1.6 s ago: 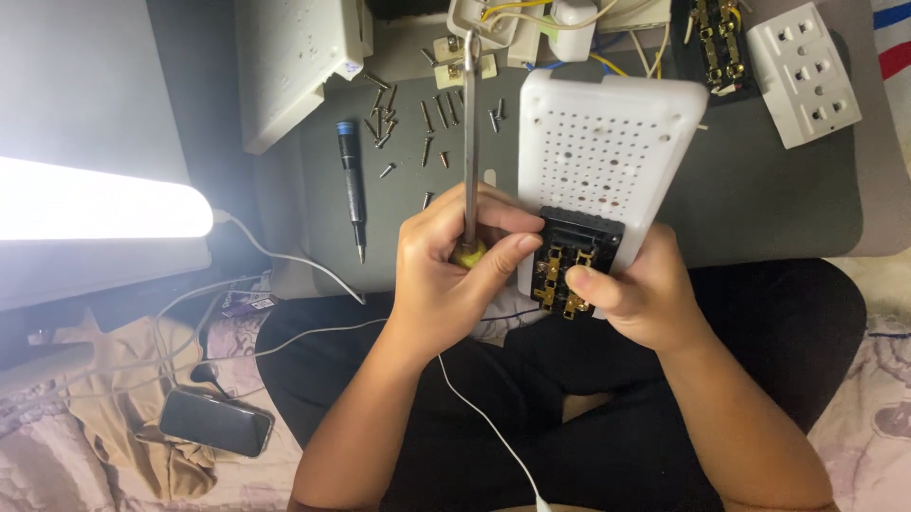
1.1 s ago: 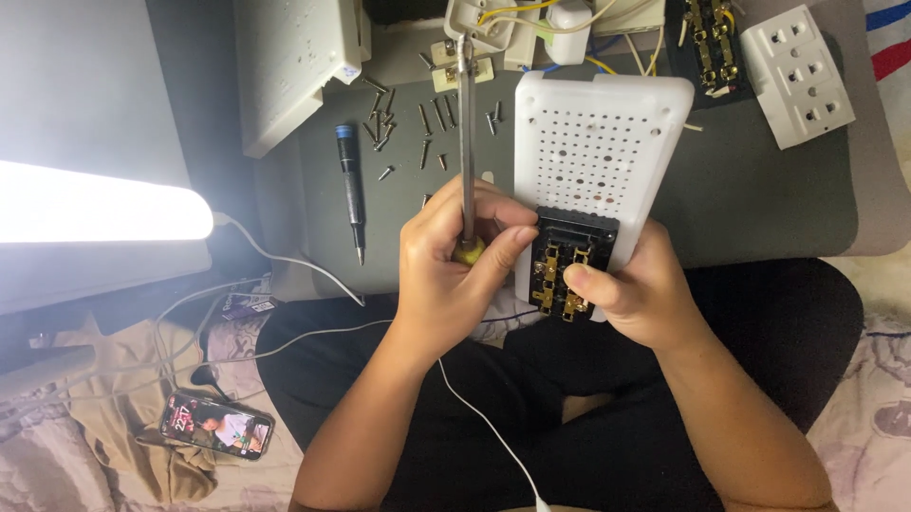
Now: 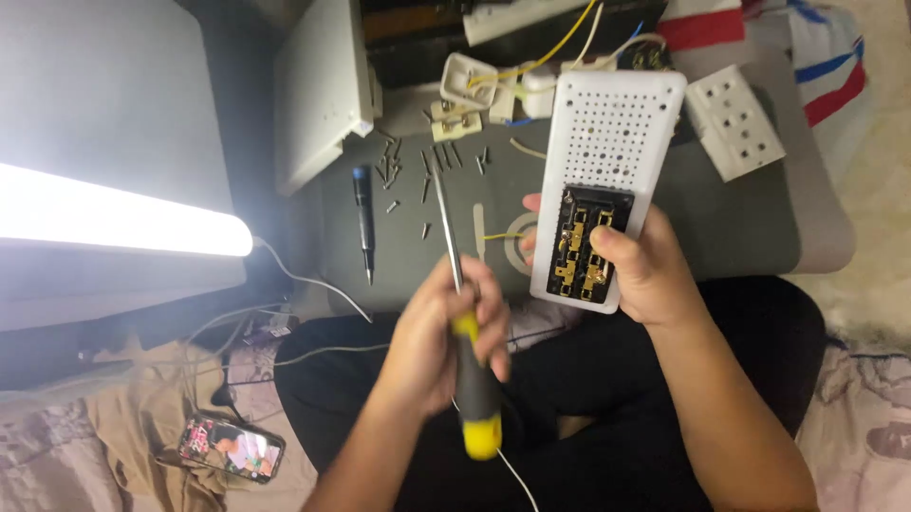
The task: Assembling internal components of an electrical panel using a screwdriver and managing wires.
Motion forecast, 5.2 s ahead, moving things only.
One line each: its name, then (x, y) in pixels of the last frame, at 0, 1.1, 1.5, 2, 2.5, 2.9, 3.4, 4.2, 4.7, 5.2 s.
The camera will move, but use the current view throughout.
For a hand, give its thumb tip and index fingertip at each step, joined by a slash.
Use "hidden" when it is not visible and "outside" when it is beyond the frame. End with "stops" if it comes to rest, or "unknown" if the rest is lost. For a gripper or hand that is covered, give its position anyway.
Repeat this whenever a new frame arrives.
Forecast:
white perforated panel with black socket block: (604, 188) (611, 193) (608, 191) (605, 197) (603, 204) (608, 208) (606, 214) (607, 210) (609, 210) (604, 216)
yellow and black screwdriver: (461, 306) (444, 421) (445, 374) (466, 358) (450, 370) (447, 371) (454, 385) (451, 368) (452, 373) (447, 378)
left hand: (471, 288)/(484, 286) (443, 472)/(464, 383) (436, 424)/(444, 354) (461, 406)/(463, 341) (430, 414)/(451, 344) (422, 431)/(421, 366) (433, 448)/(445, 383) (432, 423)/(435, 370) (422, 430)/(445, 369) (418, 421)/(447, 378)
right hand: (583, 233)/(551, 190) (589, 238)/(558, 190) (585, 242)/(557, 193) (581, 245)/(554, 192) (575, 260)/(555, 209) (580, 267)/(561, 231) (580, 277)/(559, 226) stops

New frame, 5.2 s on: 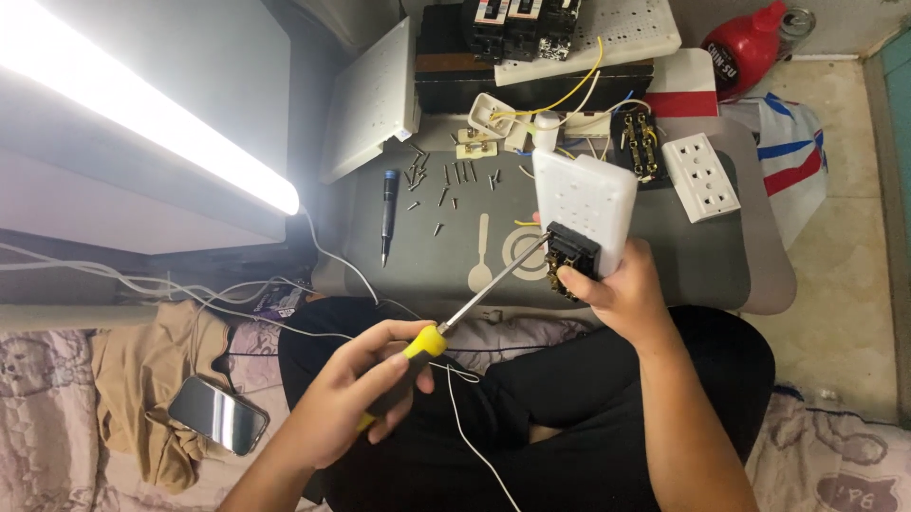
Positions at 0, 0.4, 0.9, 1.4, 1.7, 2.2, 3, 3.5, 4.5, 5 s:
left hand: (410, 359)/(438, 335) (429, 372)/(433, 317) (422, 363)/(433, 321) (426, 356)/(433, 329) (423, 372)/(433, 332) (425, 370)/(427, 321) (419, 364)/(439, 345) (412, 354)/(437, 333) (423, 366)/(419, 337) (410, 362)/(418, 341)
right hand: (558, 268)/(549, 225) (563, 267)/(549, 230) (559, 271)/(549, 229) (558, 271)/(551, 227) (560, 272)/(547, 228) (558, 272)/(545, 229) (553, 274)/(549, 238) (562, 271)/(558, 237) (556, 275)/(575, 256) (557, 276)/(577, 256)

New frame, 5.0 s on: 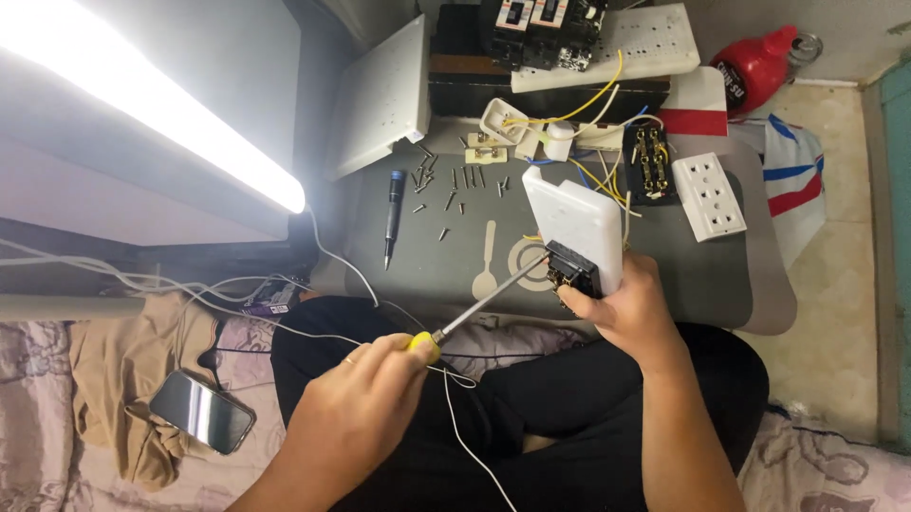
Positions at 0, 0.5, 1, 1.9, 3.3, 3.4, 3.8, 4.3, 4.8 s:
white perforated panel with black socket block: (576, 235) (577, 234) (584, 232) (582, 237) (598, 235) (595, 234) (591, 235) (582, 238) (581, 241)
yellow and black screwdriver: (434, 338) (439, 346) (447, 341) (448, 349) (451, 335) (447, 331) (444, 336) (445, 344) (449, 352)
left hand: (415, 373)/(425, 352) (423, 378)/(425, 357) (429, 369)/(437, 348) (416, 392)/(437, 351) (415, 377)/(429, 347) (421, 374)/(430, 344) (418, 371)/(433, 339) (419, 383)/(433, 340) (424, 392)/(435, 355)
right hand: (563, 288)/(584, 269) (596, 276)/(590, 272) (599, 271)/(585, 255) (603, 274)/(582, 250) (564, 277)/(564, 242) (565, 276)/(566, 242) (565, 284)/(599, 280) (560, 290)/(589, 270) (563, 289)/(587, 266)

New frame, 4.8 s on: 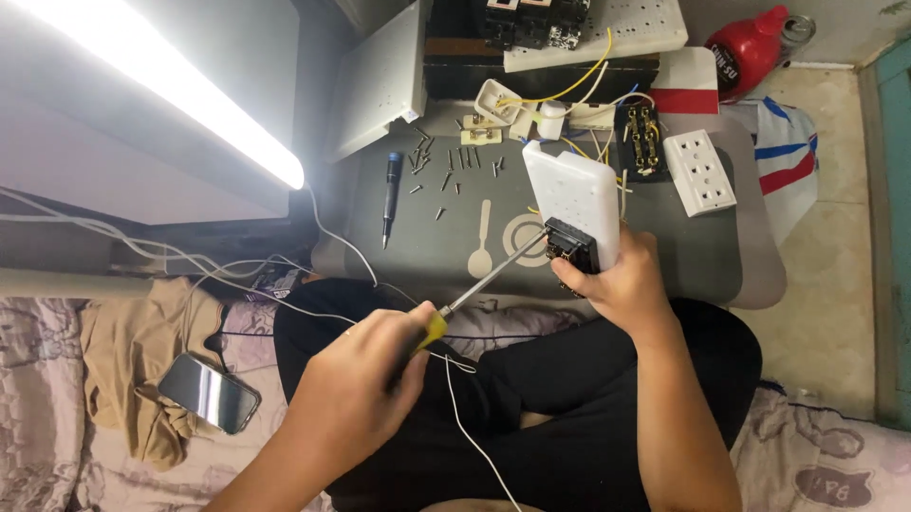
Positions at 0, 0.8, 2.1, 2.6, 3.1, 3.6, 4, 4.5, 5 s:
white perforated panel with black socket block: (572, 213) (575, 211) (582, 211) (624, 199) (623, 202) (628, 200) (650, 194) (658, 190) (643, 194)
yellow and black screwdriver: (441, 314) (448, 313) (446, 305) (533, 261) (545, 270) (548, 273) (512, 264) (496, 270) (546, 257)
left hand: (418, 353)/(427, 318) (428, 333)/(443, 312) (438, 336)/(436, 309) (559, 298)/(522, 258) (584, 299)/(539, 263) (581, 302)/(542, 265) (558, 295)/(516, 270) (533, 296)/(508, 279) (581, 294)/(545, 242)
right hand: (555, 260)/(578, 238) (554, 257)/(594, 252) (557, 253)/(560, 233) (664, 214)/(575, 182) (653, 221)/(573, 187) (649, 224)/(565, 193) (665, 228)/(579, 185) (656, 229)/(604, 180) (679, 221)/(566, 189)

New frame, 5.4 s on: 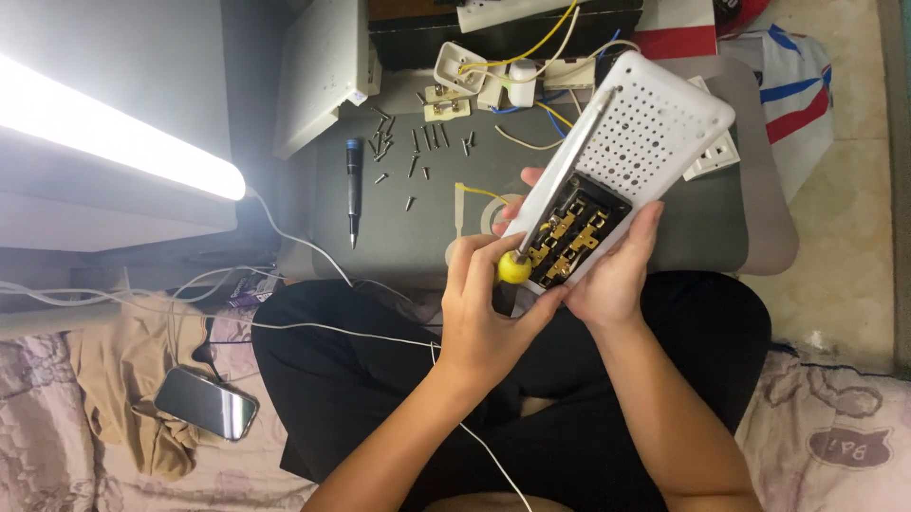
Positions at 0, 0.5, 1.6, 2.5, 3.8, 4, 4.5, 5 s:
white perforated panel with black socket block: (615, 176) (656, 146) (595, 170) (634, 152) (590, 169) (577, 172) (537, 201) (515, 219)
yellow and black screwdriver: (521, 256) (407, 226) (432, 162) (442, 169) (359, 223) (378, 226) (479, 213) (499, 211)
left hand: (561, 287)/(518, 241) (435, 241)/(419, 241) (425, 184)/(414, 169) (433, 178)/(444, 157) (404, 228)/(389, 228) (429, 239)/(416, 229) (512, 223)/(504, 213) (514, 230)/(513, 208)
right hand: (660, 207)/(525, 182) (675, 174)/(611, 120) (614, 188)/(575, 134) (661, 170)/(591, 131) (619, 187)/(568, 140) (603, 193)/(551, 147) (567, 215)/(533, 186) (537, 247)/(505, 215)

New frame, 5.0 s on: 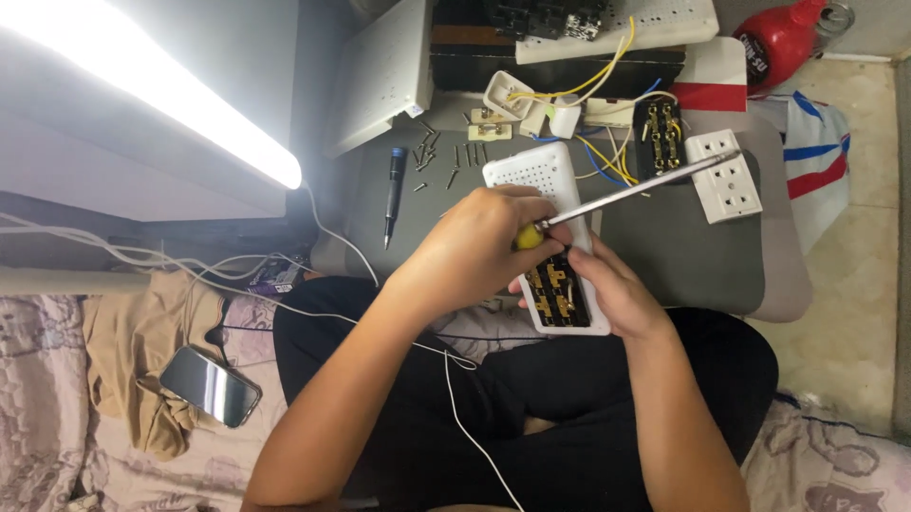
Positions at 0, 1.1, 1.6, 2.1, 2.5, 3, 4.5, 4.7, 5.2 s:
white perforated panel with black socket block: (548, 239) (566, 285) (585, 228) (630, 203) (652, 194) (619, 198) (608, 170) (579, 173) (557, 168)
yellow and black screwdriver: (541, 228) (540, 261) (475, 192) (431, 182) (373, 220) (358, 213) (349, 212) stops
left hand: (553, 247)/(554, 227) (548, 280)/(542, 262) (484, 212)/(474, 201) (445, 200)/(431, 192) (382, 227)/(370, 214) (369, 226)/(353, 197) (542, 213)/(545, 198) (522, 211)/(528, 193) (505, 206)/(513, 186)
right hand: (567, 267)/(537, 234) (567, 287)/(559, 259) (595, 243)/(565, 203) (664, 203)/(608, 174) (692, 201)/(636, 164) (648, 209)/(603, 168) (625, 212)/(589, 252) (594, 218)/(583, 280) (563, 230)/(556, 241)

